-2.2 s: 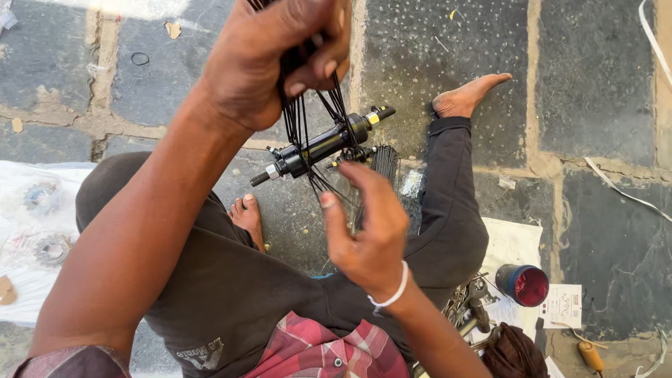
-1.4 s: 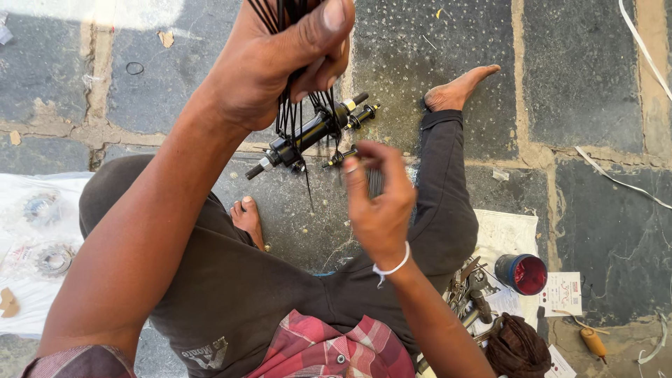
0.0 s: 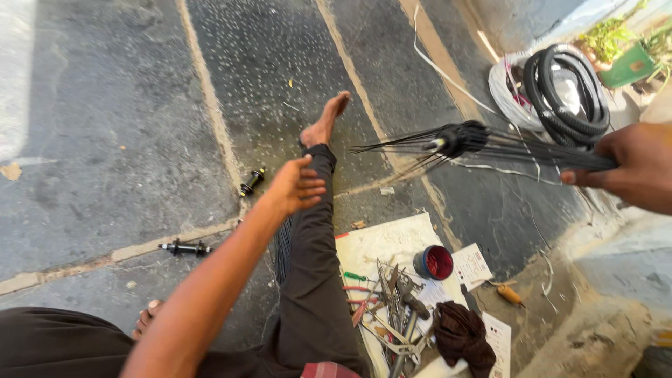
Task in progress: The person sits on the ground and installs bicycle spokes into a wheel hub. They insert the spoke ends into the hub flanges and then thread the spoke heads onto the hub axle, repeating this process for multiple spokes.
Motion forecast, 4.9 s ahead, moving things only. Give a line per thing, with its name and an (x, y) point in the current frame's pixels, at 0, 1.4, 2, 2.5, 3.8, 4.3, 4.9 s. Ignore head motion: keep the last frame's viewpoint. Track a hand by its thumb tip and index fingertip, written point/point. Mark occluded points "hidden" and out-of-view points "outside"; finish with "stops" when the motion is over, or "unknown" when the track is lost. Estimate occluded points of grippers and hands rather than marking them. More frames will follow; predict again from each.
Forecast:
black wheel hub laced with spokes: (460, 139) (382, 158) (382, 149) stops
black wheel hub with axle: (251, 207) (251, 207) (251, 207) (233, 206) (182, 171) (185, 176) (133, 170)
left hand: (308, 154)/(316, 171) (263, 158)/(251, 162) (202, 157)/(192, 155) (177, 199)/(171, 203) (123, 130)/(168, 133) (132, 135)/(161, 141) (110, 146)/(131, 148)
right hand: (562, 185)/(608, 182) (397, 198)/(402, 198) (344, 159)/(348, 154) (239, 217)/(239, 203) (229, 210)/(226, 210) (249, 202)/(242, 214) (299, 221)/(308, 223)

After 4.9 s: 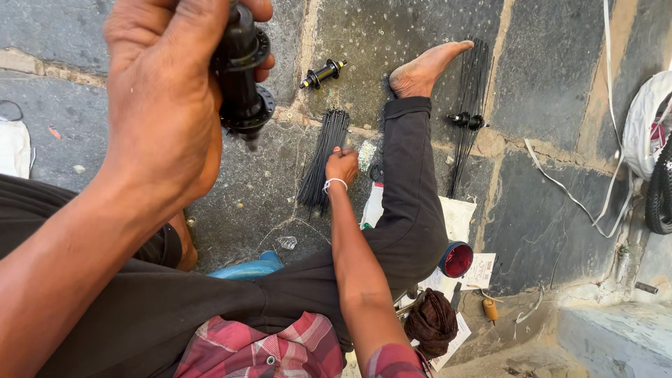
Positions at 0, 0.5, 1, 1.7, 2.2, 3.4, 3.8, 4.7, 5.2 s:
black wheel hub with axle: (240, 73) hidden (114, 149) (143, 185) (90, 230) hidden hidden (77, 278) hidden
thick bunch of black spokes: hidden hidden (356, 144) (450, 152) (493, 172) (530, 136) (501, 73) (532, 109) (553, 118)
left hand: outside/(241, 14) (280, 71)/(279, 44) (256, 34)/(246, 27) (299, 93)/(292, 73) (317, 109)/(306, 86) (320, 115)/(312, 92) (326, 127)/(321, 103) (330, 126)/(328, 96) (320, 102)/(323, 74)
right hand: (338, 148)/(345, 154) (340, 150)/(346, 148) (348, 144)/(355, 153) (431, 140)/(426, 137) (508, 158)/(530, 146) (520, 105)/(531, 101) (446, 61)/(472, 44) (467, 69)/(495, 76) (479, 95)/(490, 95)

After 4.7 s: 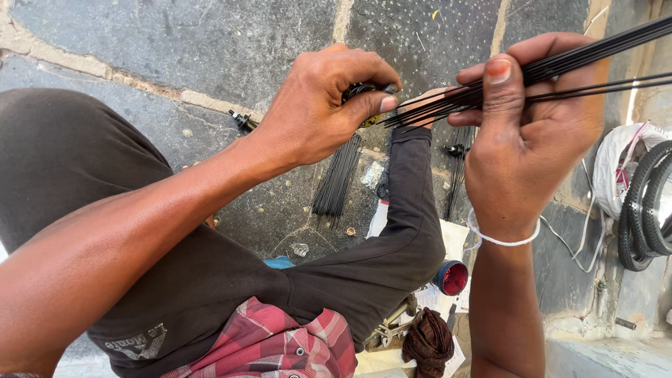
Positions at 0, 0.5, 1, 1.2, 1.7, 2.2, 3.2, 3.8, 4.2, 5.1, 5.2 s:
thick bunch of black spokes: (530, 76) (542, 77) (543, 89) (539, 77) (550, 53) (520, 48) (494, 87) (527, 57) (550, 55) (497, 76) (546, 58)
left hand: (394, 104)/(394, 85) (390, 88)/(394, 70) (392, 91)/(392, 77) (393, 94)/(394, 77) (391, 82)/(389, 72) (392, 97)/(390, 85) (397, 99)/(395, 83) (396, 101)/(400, 87) (391, 85)/(400, 74) stops
right hand: (497, 55)/(510, 61) (503, 67)/(508, 68) (542, 76)/(554, 73) (522, 62)/(537, 57) (534, 48)/(534, 41) (485, 38)/(489, 44) (477, 64)/(474, 63) (512, 45)/(515, 42) (546, 43)/(555, 34) (477, 62)/(481, 56) (525, 53)/(537, 42)

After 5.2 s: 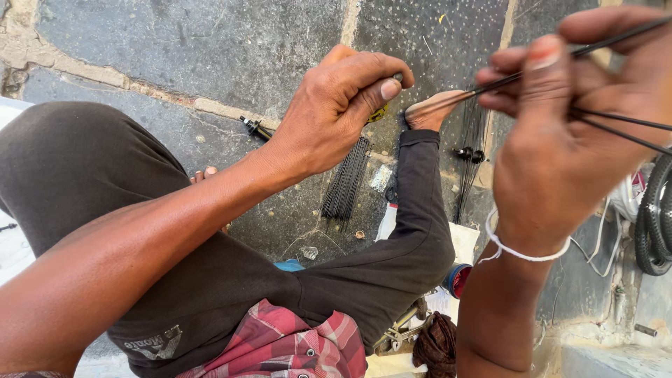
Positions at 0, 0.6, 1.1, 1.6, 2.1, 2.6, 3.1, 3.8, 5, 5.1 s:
black wheel hub with axle: (374, 99) (376, 101) (379, 107) (387, 110) (388, 112) (381, 113) (383, 113) (382, 114) stops
thick bunch of black spokes: (551, 61) (518, 111) (495, 150) (492, 152) (486, 153) (521, 185) (501, 177) (495, 195) hidden hidden
left hand: (395, 89)/(404, 78) (397, 90)/(405, 81) (402, 93)/(407, 86) (406, 102)/(409, 95) (403, 99)/(407, 95) (403, 100)/(408, 96) (409, 104)/(413, 94) (406, 103)/(411, 95) (404, 100)/(405, 93) (401, 99)/(402, 95)
right hand: (530, 56)/(542, 45) (487, 77)/(488, 77) (479, 126)/(488, 133) (470, 136)/(477, 137) (452, 135)/(457, 128) (582, 164)/(505, 143) (553, 151)/(485, 141) (549, 166)/(482, 159) (409, 130)/(441, 80) (435, 142)/(470, 88)

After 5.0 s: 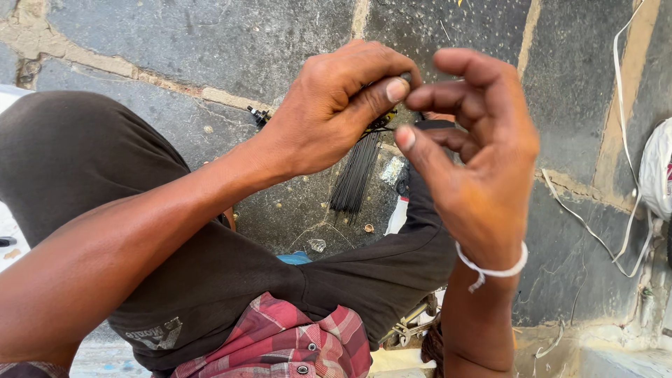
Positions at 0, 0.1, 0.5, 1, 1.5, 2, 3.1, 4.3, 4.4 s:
black wheel hub with axle: (378, 107) (377, 102) (362, 84) (359, 73) (360, 74) (362, 74) (363, 85) (367, 86) (370, 90)
few black spokes: hidden hidden hidden hidden (413, 147) (382, 154) (509, 121) (529, 115) (525, 113)
left hand: (406, 87)/(408, 80) (403, 87)/(404, 82) (396, 85)/(387, 74) (395, 74)/(386, 63) (397, 61)/(392, 57) (394, 66)/(393, 61) (407, 82)/(398, 73) (409, 81)/(403, 75) (409, 85)/(405, 76)
right hand: (409, 120)/(445, 65) (439, 134)/(479, 75) (363, 156)/(374, 160) (371, 162)/(374, 162) (408, 136)/(404, 143) (379, 143)/(374, 142) (505, 101)/(525, 115) (546, 100)/(561, 100) (533, 97)/(546, 102)

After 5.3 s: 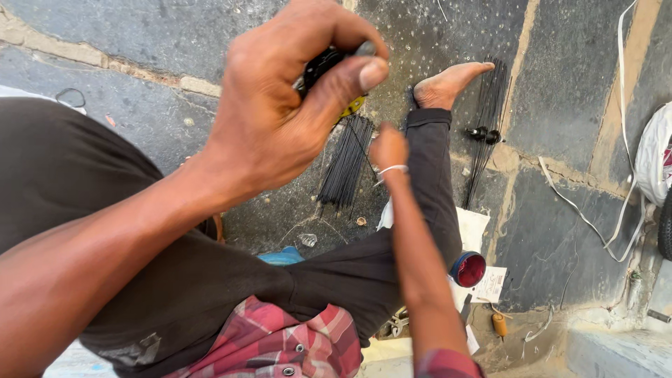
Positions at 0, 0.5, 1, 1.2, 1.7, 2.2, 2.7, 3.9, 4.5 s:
black wheel hub with axle: (334, 79) (317, 69) (321, 69) (330, 73) (327, 79) (324, 79) (323, 78) (333, 92) (356, 108)
few black spokes: hidden (369, 158) (378, 152) (460, 128) (526, 147) (509, 139) (518, 134) (553, 133) hidden
left hand: (379, 67)/(368, 62) (355, 74)/(342, 66) (371, 75)/(357, 63) (381, 67)/(369, 66) (386, 71)/(379, 65) (383, 76)/(378, 63) (380, 64)/(375, 61) (383, 72)/(372, 79) (384, 72)/(382, 70)
right hand: (384, 133)/(384, 129) (363, 159)/(373, 158) (370, 154)/(372, 158) (437, 123)/(440, 127) (491, 116)/(522, 124) (444, 104)/(474, 116) (489, 94)/(515, 108) (535, 103)/(548, 102) (387, 113)/(392, 117)

